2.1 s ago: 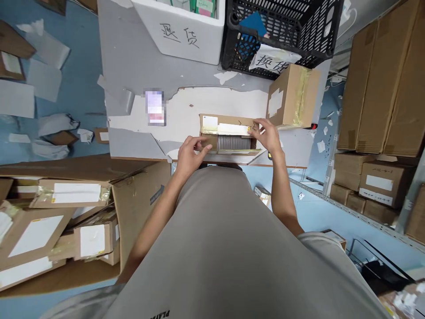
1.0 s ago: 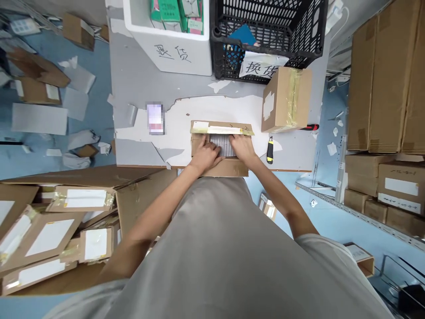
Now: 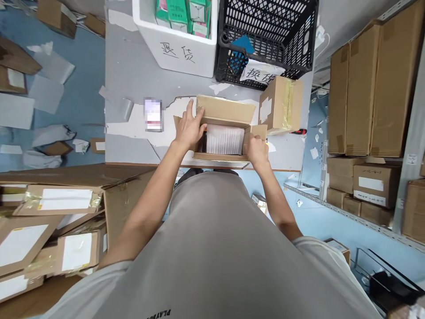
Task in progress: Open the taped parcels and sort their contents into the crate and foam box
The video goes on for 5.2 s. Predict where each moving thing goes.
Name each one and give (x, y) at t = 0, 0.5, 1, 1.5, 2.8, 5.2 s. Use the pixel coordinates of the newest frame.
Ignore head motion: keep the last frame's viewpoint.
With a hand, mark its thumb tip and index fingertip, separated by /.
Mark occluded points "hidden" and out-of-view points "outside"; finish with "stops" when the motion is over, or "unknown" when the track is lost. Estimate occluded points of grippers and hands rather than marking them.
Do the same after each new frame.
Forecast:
open cardboard box with slit white label: (222, 131) (220, 132) (220, 138) (219, 134) (219, 135) (194, 91)
black and orange book: hidden (204, 139) (204, 139) (203, 131) hidden (219, 130)
white foam wrapping sheet: (224, 140) (224, 140) (224, 140) (224, 133) (225, 156) (225, 156)
left hand: (211, 127)/(205, 106) (205, 125)/(203, 111) (171, 127)/(170, 113) (208, 152)/(204, 146) (194, 130)/(190, 125) (207, 132)/(201, 137)
right hand: (247, 145)/(248, 139) (237, 153)/(237, 137) (264, 143)/(260, 141) (233, 154)/(236, 148) (256, 132)/(249, 146) (234, 132)/(237, 137)

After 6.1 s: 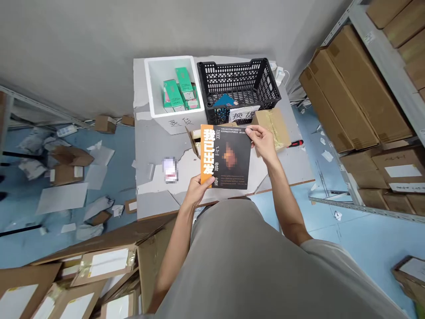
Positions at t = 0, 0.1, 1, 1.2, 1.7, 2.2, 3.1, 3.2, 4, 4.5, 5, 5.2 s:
black and orange book: (226, 157) (222, 153) (237, 152) (239, 151) (247, 144) (247, 152) (251, 159) (251, 162) (243, 155) (242, 156) (246, 154) (228, 154)
left hand: (216, 177)/(213, 178) (217, 174)/(213, 176) (223, 165)/(224, 162) (231, 164)/(229, 162) (255, 169)/(252, 159) (236, 163)/(233, 158) (229, 156)/(228, 159) (233, 158)/(222, 160) (230, 149)/(226, 161) (248, 167)/(249, 160) (247, 173)/(249, 155) (216, 168)/(207, 155)
right hand: (246, 128)/(245, 128) (247, 131)/(246, 126) (255, 150)/(247, 147) (256, 147)/(248, 143) (247, 153)/(244, 156) (268, 148)/(256, 151) (268, 151)/(264, 144) (269, 149)/(264, 144) (264, 140)/(263, 156) (245, 159)/(243, 158) (241, 162)/(241, 160) (242, 152)/(242, 149)

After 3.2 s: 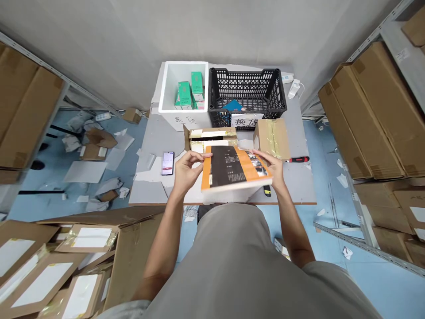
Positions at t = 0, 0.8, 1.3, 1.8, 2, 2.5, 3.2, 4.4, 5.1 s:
black and orange book: (234, 169) (230, 160) (230, 160) (240, 160) (222, 159) (173, 167) (236, 97) (227, 104) (227, 104)
white foam wrapping sheet: (205, 192) (205, 192) (205, 192) (205, 192) (205, 192) (205, 192) (205, 192) (195, 171) (181, 166)
left hand: (211, 162)/(202, 161) (212, 152)/(210, 164) (228, 174)/(231, 167) (227, 180)/(232, 161) (198, 169)/(196, 155) (167, 149)/(178, 146) (207, 100)/(204, 85) (199, 172)/(198, 174) (205, 176)/(206, 166)
right hand: (253, 159)/(250, 153) (252, 148)/(250, 165) (232, 166)/(232, 165) (229, 168)/(231, 166) (230, 157)/(234, 155) (170, 183)/(160, 182) (245, 90)/(245, 92) (227, 168)/(231, 171) (208, 171)/(210, 172)

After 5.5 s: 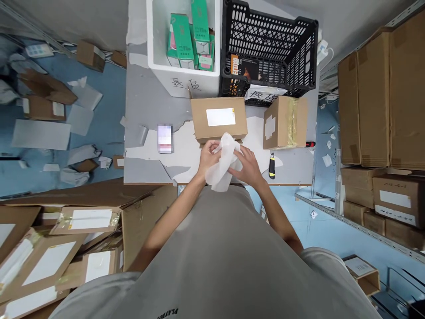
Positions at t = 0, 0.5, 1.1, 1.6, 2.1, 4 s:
open cardboard box with slit white label: (218, 119) (218, 120) (219, 136) (219, 153) (218, 160) (221, 163)
white foam wrapping sheet: (224, 162) (253, 114) (261, 145) (262, 162) (259, 149) hidden
left hand: (229, 150)/(221, 146) (200, 128)/(184, 111) (200, 161)/(196, 153) (205, 170)/(198, 156) (211, 174)/(213, 158) unknown
right hand: (231, 162)/(229, 153) (250, 119)/(251, 121) (255, 150)/(254, 153) (259, 166)/(259, 165) (256, 154)/(254, 152) (255, 164)/(246, 163)

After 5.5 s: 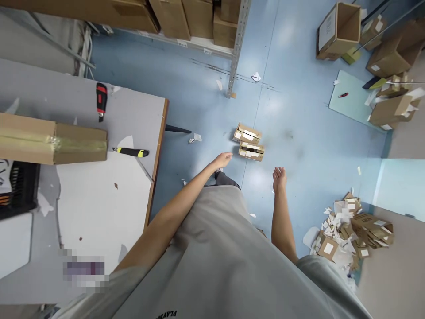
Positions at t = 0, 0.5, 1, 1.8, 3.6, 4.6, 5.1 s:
sealed parcel with yellow tape: (52, 140) (52, 140) (52, 140) (32, 136) (103, 205) (102, 208) (123, 200)
left hand: (234, 157)/(234, 156) (175, 172)/(178, 168) (83, 244)/(96, 229) (57, 164)/(56, 161) (113, 244)/(102, 237) (81, 253)/(93, 246) (114, 238)/(116, 234)
right hand: (284, 166)/(277, 165) (194, 157)/(197, 156) (93, 197)/(105, 187) (44, 139)/(53, 119) (113, 205)/(119, 194) (72, 193)/(85, 183) (122, 180)/(122, 172)

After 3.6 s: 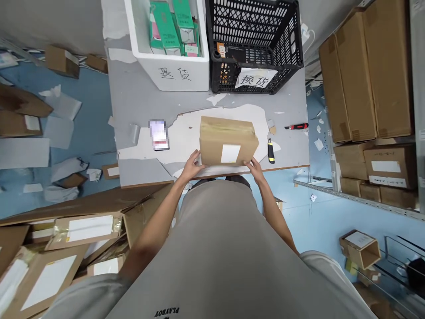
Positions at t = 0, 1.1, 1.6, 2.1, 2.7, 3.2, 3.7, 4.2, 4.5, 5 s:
sealed parcel with yellow tape: (228, 142) (232, 146) (230, 151) (232, 145) (230, 144) (232, 150) (249, 145) (240, 147) (223, 150) (211, 158)
left hand: (208, 165)/(205, 150) (210, 153)/(207, 153) (211, 163)/(206, 158) (220, 166)/(218, 164) (216, 165)/(213, 163) (211, 153)/(207, 153) (263, 158)/(261, 145) (233, 158)/(224, 148) (208, 156)/(200, 152) (185, 157)/(184, 160)
right hand: (244, 160)/(243, 155) (259, 142)/(257, 140) (257, 156)/(255, 149) (256, 154)/(252, 149) (257, 155)/(253, 153) (258, 144)/(255, 147) (279, 142)/(279, 152) (264, 148)/(262, 149) (246, 159)/(242, 150) (210, 193)/(204, 170)

